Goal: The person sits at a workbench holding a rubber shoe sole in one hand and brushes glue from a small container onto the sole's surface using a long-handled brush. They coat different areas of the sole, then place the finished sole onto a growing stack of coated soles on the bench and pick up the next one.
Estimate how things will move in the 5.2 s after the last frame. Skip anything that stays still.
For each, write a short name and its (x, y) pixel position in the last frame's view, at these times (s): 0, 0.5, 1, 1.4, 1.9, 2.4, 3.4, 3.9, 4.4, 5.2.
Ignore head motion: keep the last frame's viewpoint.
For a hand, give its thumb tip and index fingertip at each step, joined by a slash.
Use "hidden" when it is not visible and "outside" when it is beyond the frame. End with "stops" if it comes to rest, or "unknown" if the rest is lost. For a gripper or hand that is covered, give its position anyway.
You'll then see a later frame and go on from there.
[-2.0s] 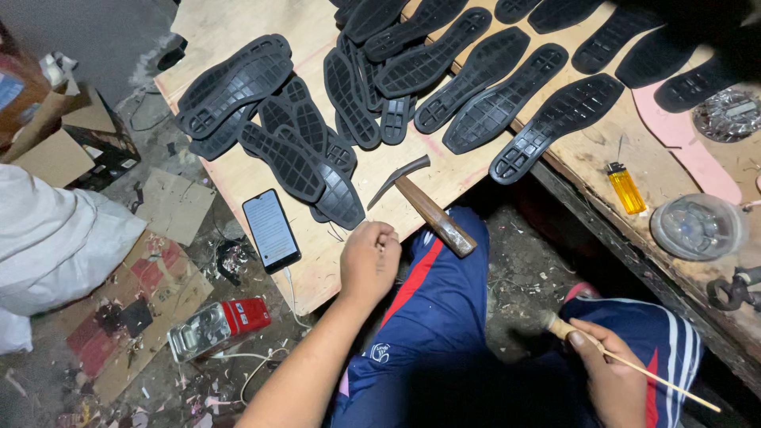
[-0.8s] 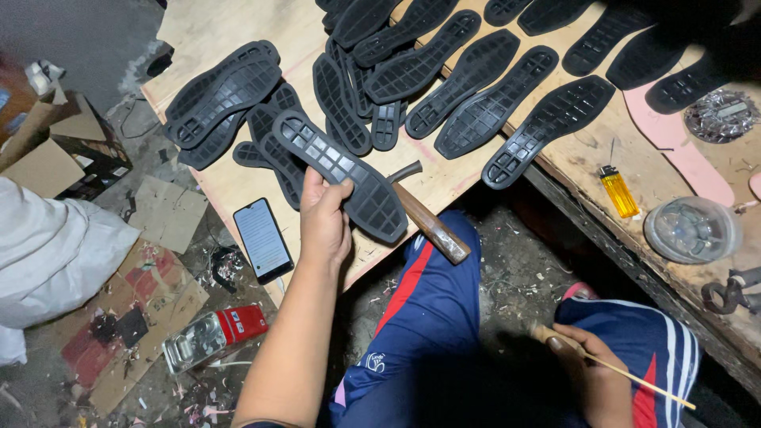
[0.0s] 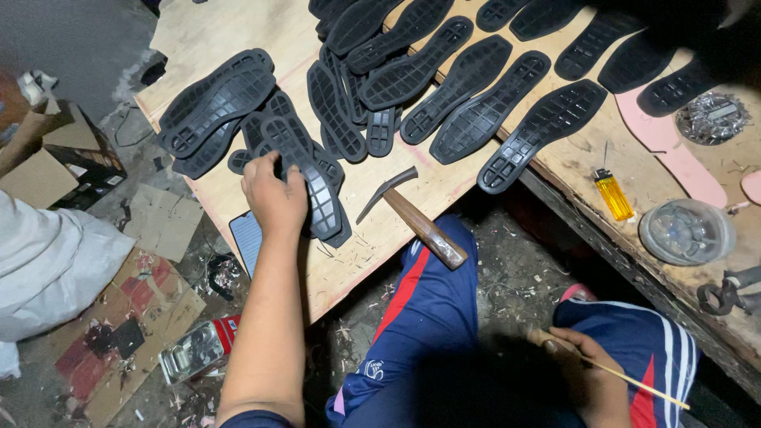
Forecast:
long-handled wooden glue brush: (597, 364) (601, 369) (665, 368) (744, 260) outside (575, 398) (652, 367) (662, 361) (734, 307) (644, 352)
black rubber shoe sole: (208, 152) (220, 137) (202, 122) (336, 256) (442, 330) (499, 351) (475, 340) (489, 328) (473, 331) (520, 308)
bunch of black rubber soles: (218, 101) (218, 101) (223, 88) (233, 113) stops
left hand: (292, 169)/(276, 155) (225, 151)/(165, 115) (202, 160)/(170, 144) (255, 225)/(264, 181) (435, 306)/(475, 256) (480, 351)/(529, 274) (448, 324)/(513, 268) (442, 304)/(527, 263) (448, 291)/(514, 267) (453, 295)/(539, 251)
right hand: (553, 347)/(553, 335) (567, 348)/(562, 339) (614, 345)/(616, 325) (687, 238)/(701, 223) (715, 240)/(724, 229) (536, 348)/(550, 318) (595, 326)/(610, 312) (603, 315)/(623, 295) (674, 261)/(692, 253) (581, 318)/(591, 296)

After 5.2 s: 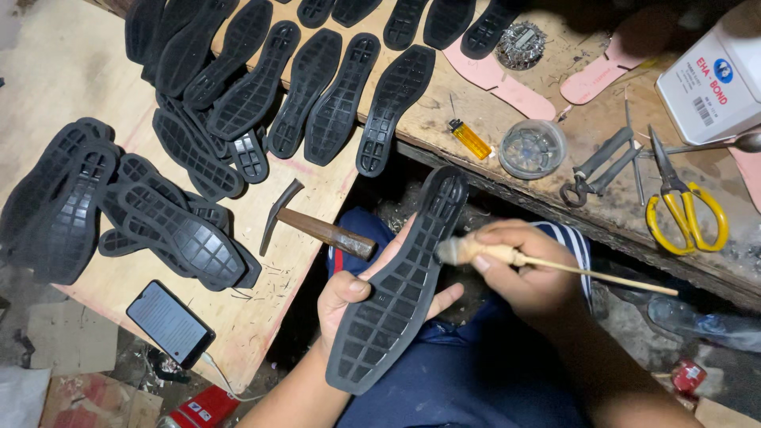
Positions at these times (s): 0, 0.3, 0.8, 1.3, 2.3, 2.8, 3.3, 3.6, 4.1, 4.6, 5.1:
long-handled wooden glue brush: (541, 263) (530, 290) (529, 299) (526, 342) (511, 353) (501, 340) (585, 148) (599, 142) (504, 305) (519, 273) (528, 298)
black rubber shoe sole: (401, 281) (406, 273) (417, 236) (418, 235) (433, 245) (437, 239) (388, 262) (387, 260) (433, 235) (433, 262) (424, 279)
left hand: (357, 290)/(426, 214) (360, 283)/(429, 207) (375, 237)/(431, 172) (381, 238)/(428, 170) (414, 221)/(426, 207) (415, 227)/(435, 188) (310, 224)/(405, 176) (323, 220)/(394, 181) (366, 192)/(437, 163) (359, 222)/(441, 190) (352, 232)/(445, 204)
right hand: (486, 255)/(487, 233) (476, 286)/(477, 266) (467, 304)/(464, 296) (460, 309)/(461, 289) (452, 316)/(445, 287) (445, 316)/(439, 296) (541, 155)/(546, 144) (548, 138)/(556, 129) (444, 290)/(450, 267) (462, 250)/(469, 232) (470, 257)/(480, 240)

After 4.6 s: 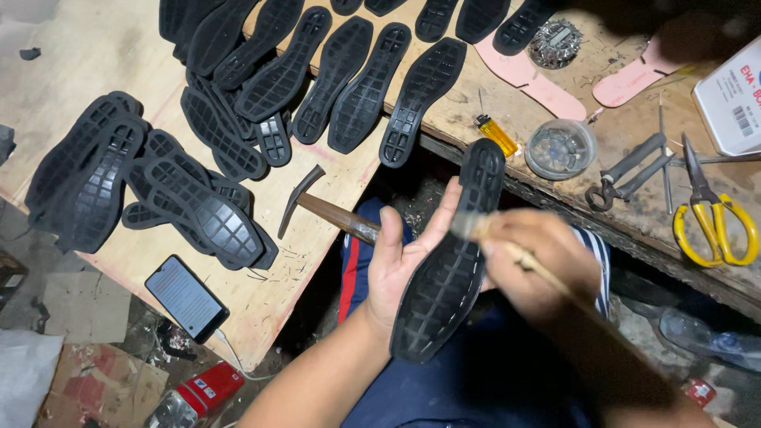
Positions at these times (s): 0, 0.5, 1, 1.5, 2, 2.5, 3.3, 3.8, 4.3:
long-handled wooden glue brush: (541, 271) (548, 297) (507, 313) (531, 329) (513, 362) (583, 230) (569, 237) (586, 236) (606, 234)
black rubber shoe sole: (452, 256) (443, 271) (452, 220) (428, 206) (443, 216) (436, 260) (441, 263) (420, 270) (413, 274)
left hand: (381, 210)/(465, 184) (376, 219)/(469, 198) (385, 177)/(455, 158) (359, 165)/(424, 139) (368, 171)/(447, 143) (359, 215)/(466, 193) (414, 245)/(473, 196) (384, 266)/(451, 204) (370, 267)/(448, 210)
right hand: (483, 245)/(492, 227) (491, 252)/(503, 236) (444, 289)/(454, 269) (460, 313)/(458, 300) (447, 298)/(439, 286) (511, 216)/(520, 207) (514, 209)/(530, 195) (529, 205)/(545, 190) (541, 213)/(553, 197)

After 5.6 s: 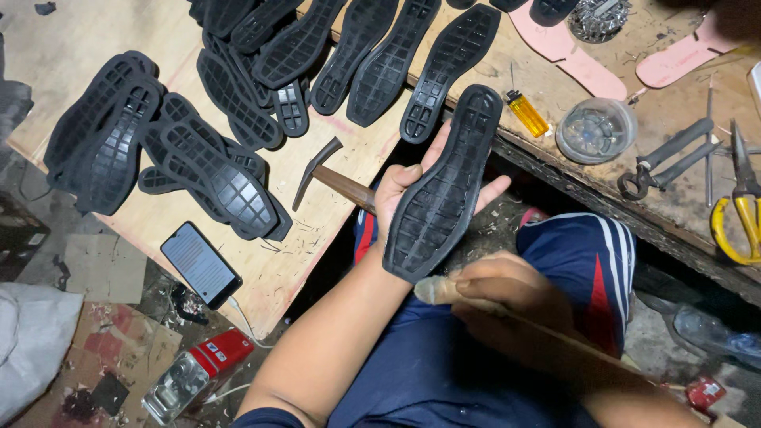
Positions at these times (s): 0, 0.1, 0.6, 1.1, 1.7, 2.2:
long-handled wooden glue brush: (523, 321) (538, 304) (519, 283) (605, 247) (572, 249) (577, 246)
black rubber shoe sole: (445, 187) (444, 187) (451, 210) (333, 221) (308, 227) (292, 207)
left hand: (413, 170)/(454, 115) (412, 173)/(451, 116) (426, 187)/(463, 148) (285, 218)/(331, 194) (294, 274)/(295, 228) (288, 251)/(273, 197)
right hand: (456, 308)/(465, 284) (465, 291)/(478, 269) (460, 271)/(469, 248) (575, 238)/(566, 228) (536, 246)/(531, 231) (542, 241)/(535, 228)

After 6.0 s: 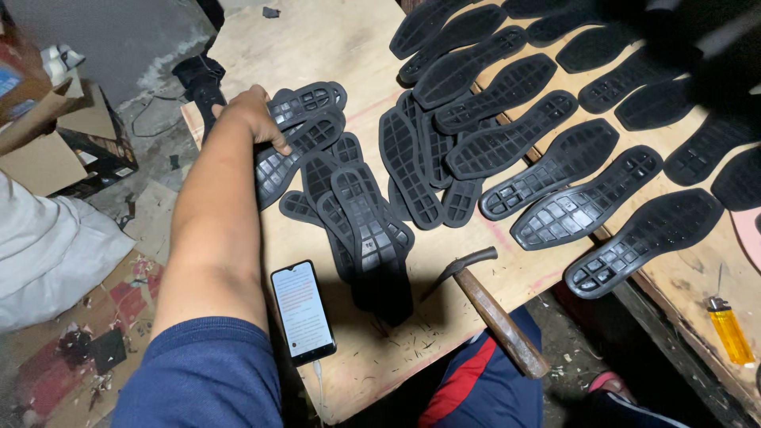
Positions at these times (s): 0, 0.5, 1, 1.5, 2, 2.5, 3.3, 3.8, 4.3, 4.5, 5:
long-handled wooden glue brush: hidden hidden outside outside outside outside outside outside outside outside (645, 380)
black rubber shoe sole: (207, 105) (207, 105) (246, 151) (287, 199) (281, 199) (274, 199) (274, 199) (254, 181) (244, 178) (240, 189) (222, 152)
bunch of black rubber soles: (291, 131) (293, 133) (291, 117) (271, 94) (364, 101) (460, 262) (472, 286) stops
left hand: (299, 158)/(271, 105) (300, 147)/(273, 103) (293, 125)/(259, 83) (289, 122)/(271, 87) (347, 111)/(320, 74) (450, 271)/(452, 254) (352, 258)/(345, 237) (246, 186)/(236, 174) (237, 191)/(231, 182) (244, 211)/(247, 198) (216, 182)/(214, 167)

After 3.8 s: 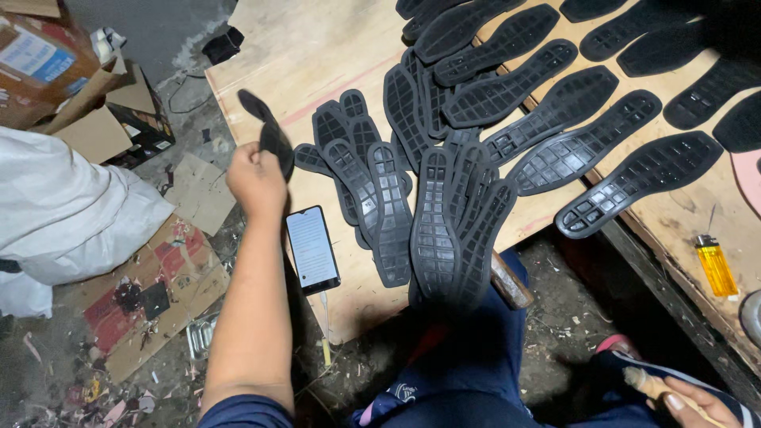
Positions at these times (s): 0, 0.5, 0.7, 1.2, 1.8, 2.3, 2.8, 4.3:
long-handled wooden glue brush: (687, 402) (682, 400) (679, 402) (622, 308) (637, 298) outside outside outside
black rubber shoe sole: (269, 133) (261, 132) (258, 143) (242, 111) (234, 97) (259, 119) stops
black rubber shoe sole: (435, 226) (435, 226) (435, 226) (435, 226) (435, 226) (426, 218) (476, 290) (570, 414)
left hand: (264, 142)/(255, 131) (256, 149)/(252, 140) (264, 168)/(266, 156) (239, 142)/(237, 129) (266, 115)/(240, 114) (426, 211)/(397, 171) (440, 265)/(473, 216) (567, 404)/(614, 326)
right hand: (657, 374)/(652, 361) (649, 364)/(645, 350) (645, 369)/(643, 350) (571, 307)/(570, 278) (574, 289)/(581, 256) (751, 340)/outside outside (668, 378)/(714, 376)

